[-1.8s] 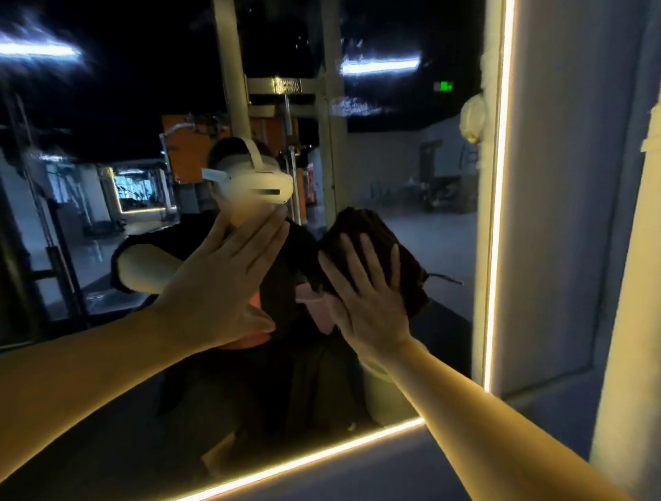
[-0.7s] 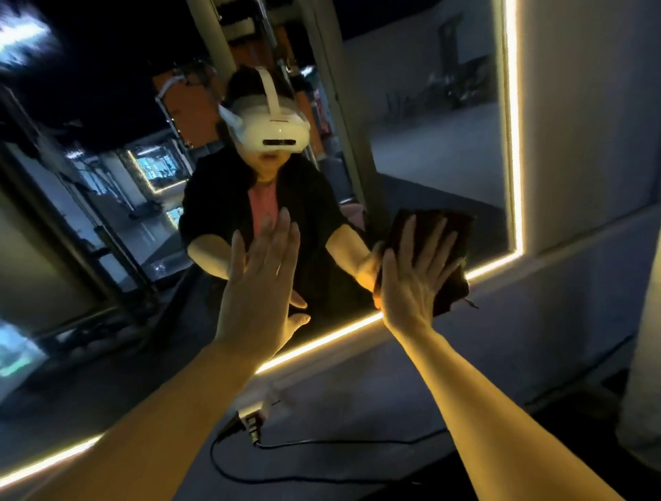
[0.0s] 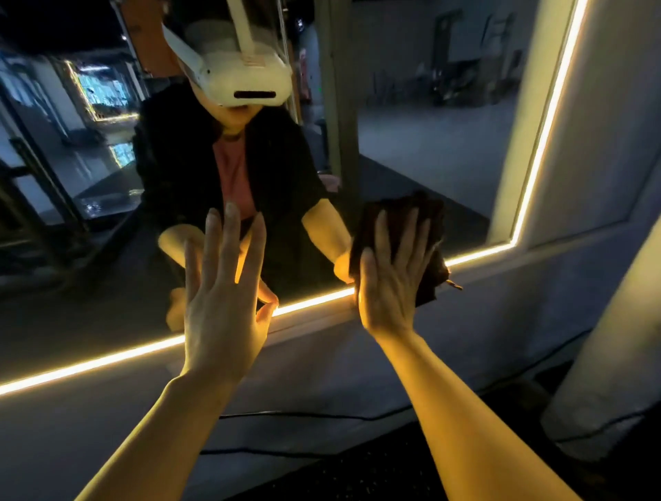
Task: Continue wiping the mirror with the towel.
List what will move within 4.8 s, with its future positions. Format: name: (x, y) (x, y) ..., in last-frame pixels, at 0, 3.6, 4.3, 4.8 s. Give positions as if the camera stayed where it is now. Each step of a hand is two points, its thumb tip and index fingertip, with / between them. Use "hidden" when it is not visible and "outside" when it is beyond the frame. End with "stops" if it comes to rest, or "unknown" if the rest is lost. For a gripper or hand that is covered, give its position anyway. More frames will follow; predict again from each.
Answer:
dark brown towel: (400, 251) outside outside outside

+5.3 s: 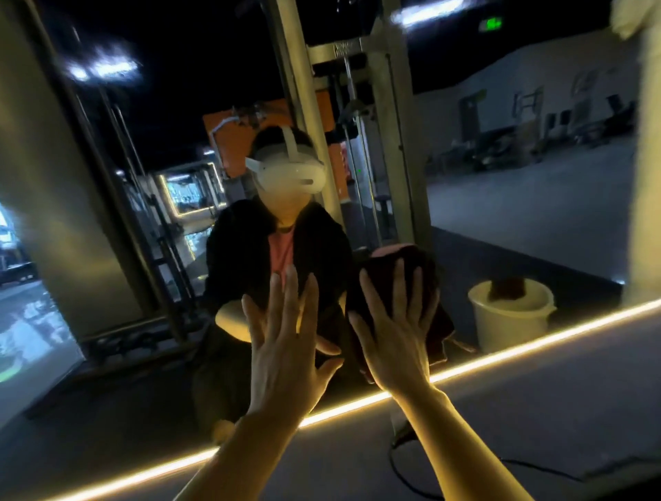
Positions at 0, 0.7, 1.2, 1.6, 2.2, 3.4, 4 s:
dark brown towel: (400, 308) (457, 346) (503, 292) (389, 281) (299, 380) (244, 284) (252, 108)
left hand: (339, 365)/(307, 277) (344, 361)/(305, 281) (351, 309)/(342, 228) (309, 331)/(296, 249) (203, 428)/(158, 366) (126, 320)/(76, 244) (76, 179)/(12, 73)
right hand: (353, 312)/(368, 268) (441, 321)/(476, 303) (487, 271)/(525, 241) (358, 311)/(351, 269) (271, 388)/(276, 349) (215, 279)/(232, 228) (201, 67)/(251, 21)

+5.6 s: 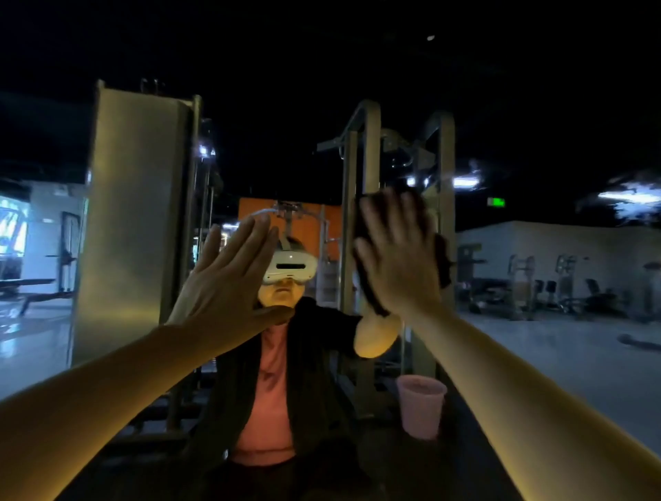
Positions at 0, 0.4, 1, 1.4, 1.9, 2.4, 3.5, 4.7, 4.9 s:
dark brown towel: (401, 253) (373, 245) (465, 345) (446, 399) outside outside outside (255, 443) (278, 423)
left hand: (293, 309)/(271, 230) (292, 318)/(282, 234) (323, 385)/(322, 325) (302, 439)/(312, 370) outside/(306, 444) outside outside (137, 494)/(124, 394) (141, 463)/(132, 370)
right hand: (362, 236)/(371, 197) (341, 231)/(346, 190) (446, 320)/(471, 292) (419, 376)/(443, 345) (368, 493)/(399, 455) outside outside (204, 449)/(219, 392) (236, 428)/(247, 373)

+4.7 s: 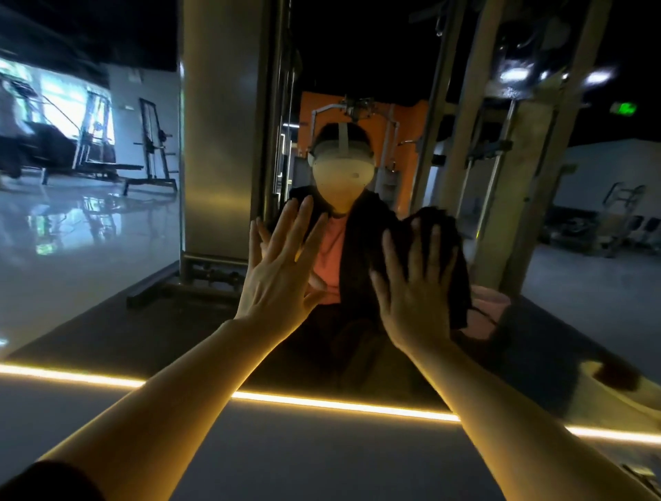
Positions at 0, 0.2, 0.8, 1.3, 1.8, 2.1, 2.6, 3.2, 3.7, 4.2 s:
dark brown towel: (423, 271) (446, 258) (500, 156) (472, 85) (443, 19) (457, 31) (467, 23) (617, 112) (500, 235) (315, 216)
left hand: (332, 289)/(318, 215) (332, 269)/(327, 196) (373, 159)/(371, 95) (369, 157)/(372, 96) (298, 81)/outside (288, 77)/(274, 3) (355, 91)/(356, 3) (496, 136)/(527, 40) (365, 246)/(379, 158) (240, 209)/(211, 133)
right hand: (377, 270)/(391, 228) (404, 258)/(417, 216) (487, 115)/(535, 88) (445, 53)/(489, 8) outside outside outside (611, 72)/outside (481, 206)/(526, 184) (274, 226)/(275, 184)

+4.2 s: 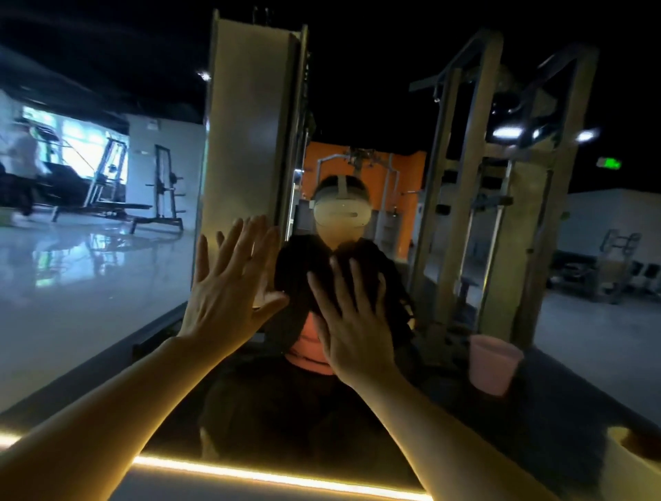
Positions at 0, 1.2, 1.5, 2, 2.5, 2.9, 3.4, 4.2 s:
dark brown towel: (358, 300) (365, 137) (283, 139) (260, 145) (311, 225) (302, 292) (263, 372) (206, 418)
left hand: (290, 295)/(267, 226) (203, 191)/(187, 112) (194, 167)/(167, 78) (187, 164)/(159, 71) (219, 275)/(202, 209) (232, 295)/(218, 229) (177, 420)/(161, 364) (154, 445)/(154, 383)
right hand: (319, 309)/(320, 268) (340, 105)/(372, 71) (241, 126)/(246, 84) (222, 133)/(223, 89) (278, 229)/(280, 190) (268, 303)/(271, 263) (226, 382)/(232, 344) (171, 423)/(177, 386)

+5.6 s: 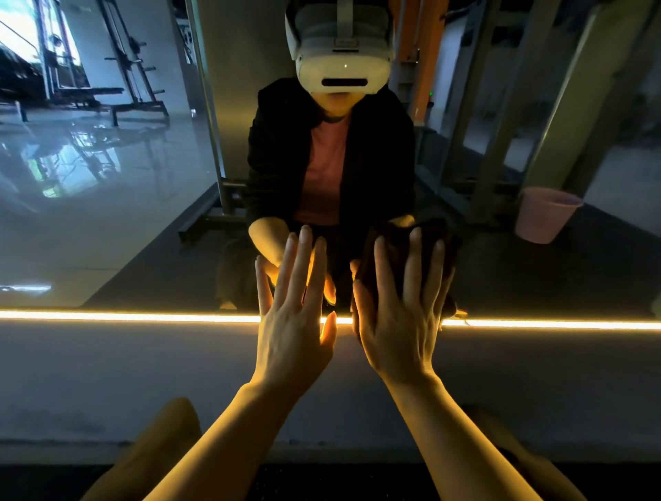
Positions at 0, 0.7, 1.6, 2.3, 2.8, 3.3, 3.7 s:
dark brown towel: (406, 279) (406, 278) (416, 283) (392, 285) (392, 276) (392, 267) (386, 281)
right hand: (361, 278)/(385, 238) (393, 274)/(401, 238) (401, 265)/(398, 228) (393, 235)/(403, 222) (396, 231)/(401, 239) (402, 230)/(411, 226) (398, 233)/(399, 239)

